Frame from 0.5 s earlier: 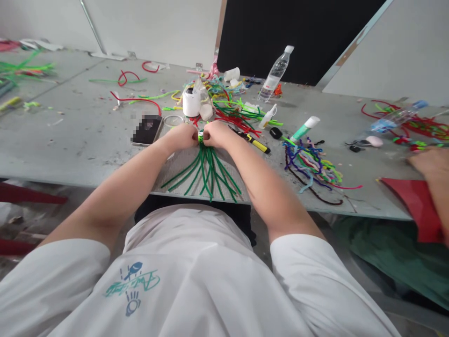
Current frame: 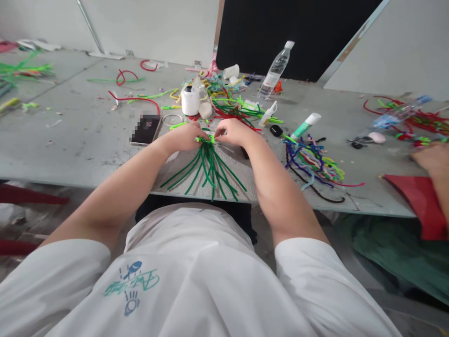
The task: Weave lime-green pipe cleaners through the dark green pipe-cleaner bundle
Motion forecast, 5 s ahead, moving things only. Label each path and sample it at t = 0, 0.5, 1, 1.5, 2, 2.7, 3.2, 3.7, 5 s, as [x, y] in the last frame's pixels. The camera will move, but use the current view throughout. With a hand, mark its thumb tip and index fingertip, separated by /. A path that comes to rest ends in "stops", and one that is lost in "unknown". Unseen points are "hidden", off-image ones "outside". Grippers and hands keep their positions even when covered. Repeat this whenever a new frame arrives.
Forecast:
left hand: [197, 145]/[204, 143] [196, 147]/[207, 152] [197, 148]/[194, 152] [191, 151]/[193, 151] [194, 151]/[195, 152] [194, 157]/[201, 160] [194, 153]/[200, 155] [201, 157]/[200, 148] [196, 157]/[202, 149]
right hand: [214, 140]/[210, 139] [214, 142]/[209, 142] [209, 148]/[210, 149] [212, 152]/[210, 151] [212, 152]/[210, 151] [211, 153]/[209, 151] [209, 142]/[206, 142] [208, 151]/[207, 153] [212, 166]/[213, 160]

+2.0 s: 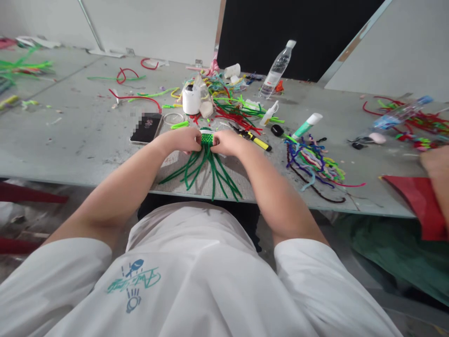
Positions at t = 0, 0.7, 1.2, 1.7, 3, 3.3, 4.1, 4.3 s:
left hand: [194, 150]/[195, 151] [194, 156]/[202, 159] [195, 152]/[201, 154] [201, 156]/[201, 147] [197, 156]/[203, 148] [200, 155]/[210, 151] [203, 151]/[206, 151] [198, 151]/[204, 151]
right hand: [213, 151]/[210, 150] [212, 152]/[209, 150] [210, 141]/[207, 141] [209, 150]/[207, 152] [213, 166]/[214, 159] [222, 167]/[219, 161] [216, 163]/[219, 164] [217, 164]/[215, 160]

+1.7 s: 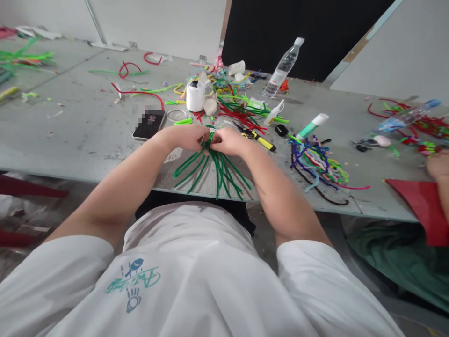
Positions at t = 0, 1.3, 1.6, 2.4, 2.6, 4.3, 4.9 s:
left hand: [203, 154]/[203, 145] [199, 154]/[205, 146] [202, 153]/[212, 149] [205, 148]/[208, 149] [200, 149]/[206, 149] [208, 149]/[207, 149] [206, 150]/[209, 145]
right hand: [211, 148]/[210, 150] [215, 164]/[216, 157] [224, 166]/[221, 159] [219, 161]/[221, 163] [220, 162]/[218, 158] [214, 158]/[216, 157] [211, 148]/[216, 151]

